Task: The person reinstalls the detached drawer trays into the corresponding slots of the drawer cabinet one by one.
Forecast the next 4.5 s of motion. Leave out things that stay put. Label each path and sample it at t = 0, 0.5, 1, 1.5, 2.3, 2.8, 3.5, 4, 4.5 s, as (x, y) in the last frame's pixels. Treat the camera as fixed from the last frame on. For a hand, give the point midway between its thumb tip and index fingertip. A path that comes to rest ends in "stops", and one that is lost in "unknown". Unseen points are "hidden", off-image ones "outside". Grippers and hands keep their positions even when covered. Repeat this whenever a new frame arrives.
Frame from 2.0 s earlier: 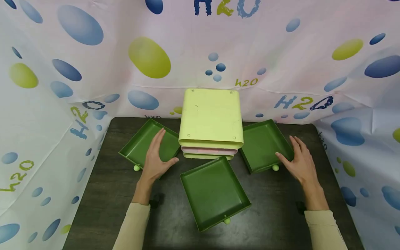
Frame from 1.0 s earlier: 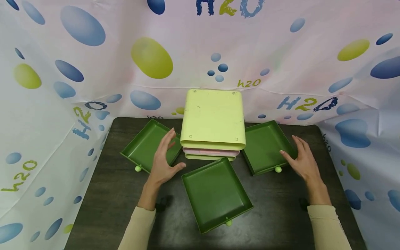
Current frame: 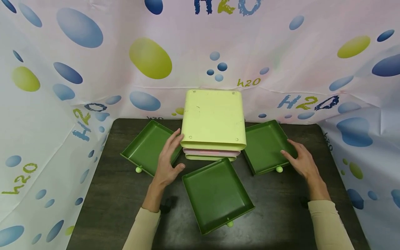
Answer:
green drawer tray with round knob: (267, 147) (267, 147) (268, 146) (271, 148) (275, 147) (280, 151) (280, 156) (282, 157) (286, 159)
right hand: (286, 145) (287, 145) (288, 145) (292, 147) (299, 150) (303, 155) (306, 163) (309, 164) (314, 167)

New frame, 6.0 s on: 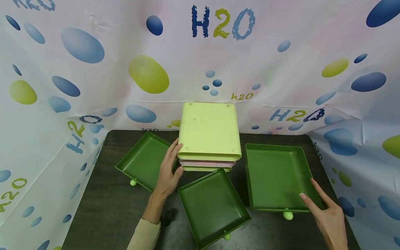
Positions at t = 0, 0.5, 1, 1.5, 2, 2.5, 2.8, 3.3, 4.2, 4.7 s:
green drawer tray with round knob: (280, 177) (280, 182) (280, 185) (280, 190) (279, 193) (270, 196) (265, 196) (258, 194) (246, 193) (231, 193)
right hand: (311, 184) (311, 189) (312, 193) (314, 201) (311, 204) (302, 208) (296, 208) (287, 205) (274, 203) (259, 202)

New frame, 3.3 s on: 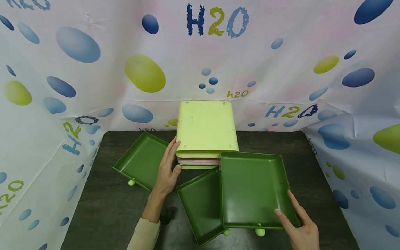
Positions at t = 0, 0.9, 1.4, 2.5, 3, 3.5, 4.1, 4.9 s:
green drawer tray with round knob: (256, 190) (244, 189) (229, 189) (216, 192) (212, 192) (212, 188) (211, 184) (210, 180)
right hand: (283, 199) (272, 197) (256, 197) (242, 199) (238, 199) (236, 195) (236, 194) (234, 193)

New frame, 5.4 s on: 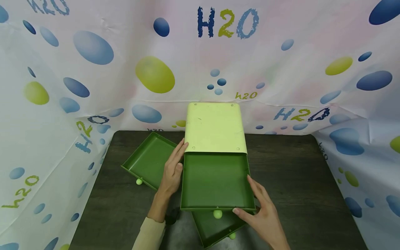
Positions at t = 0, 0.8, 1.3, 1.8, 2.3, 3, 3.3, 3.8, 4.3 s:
green drawer tray with round knob: (217, 179) (216, 177) (216, 176) (216, 175) (216, 173) (216, 172) (216, 171) stops
right hand: (240, 191) (239, 187) (238, 185) (238, 183) (238, 180) (239, 177) (238, 175) (239, 171) (237, 171)

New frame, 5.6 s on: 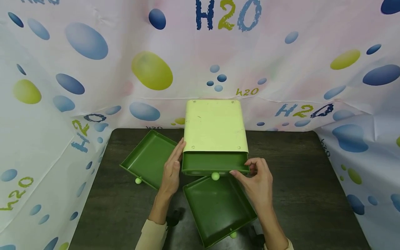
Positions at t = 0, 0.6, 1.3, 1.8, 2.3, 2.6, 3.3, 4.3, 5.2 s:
green drawer tray with round knob: (216, 162) (215, 163) (215, 159) (216, 158) (216, 157) (216, 156) stops
left hand: (180, 151) (180, 153) (181, 149) (181, 150) (181, 149) (181, 149) (185, 150) (192, 150) (193, 148)
right hand: (238, 170) (240, 169) (243, 157) (243, 155) (242, 151) (242, 148) (241, 147) (243, 149) (243, 160)

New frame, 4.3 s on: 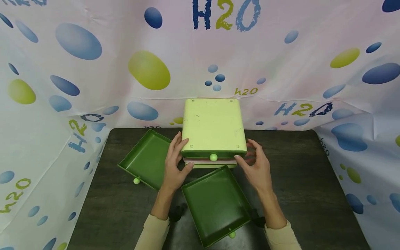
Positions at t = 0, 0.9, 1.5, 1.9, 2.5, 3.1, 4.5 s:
right hand: (242, 149) (242, 160) (241, 168) (240, 176) (240, 180) (236, 188) (236, 197)

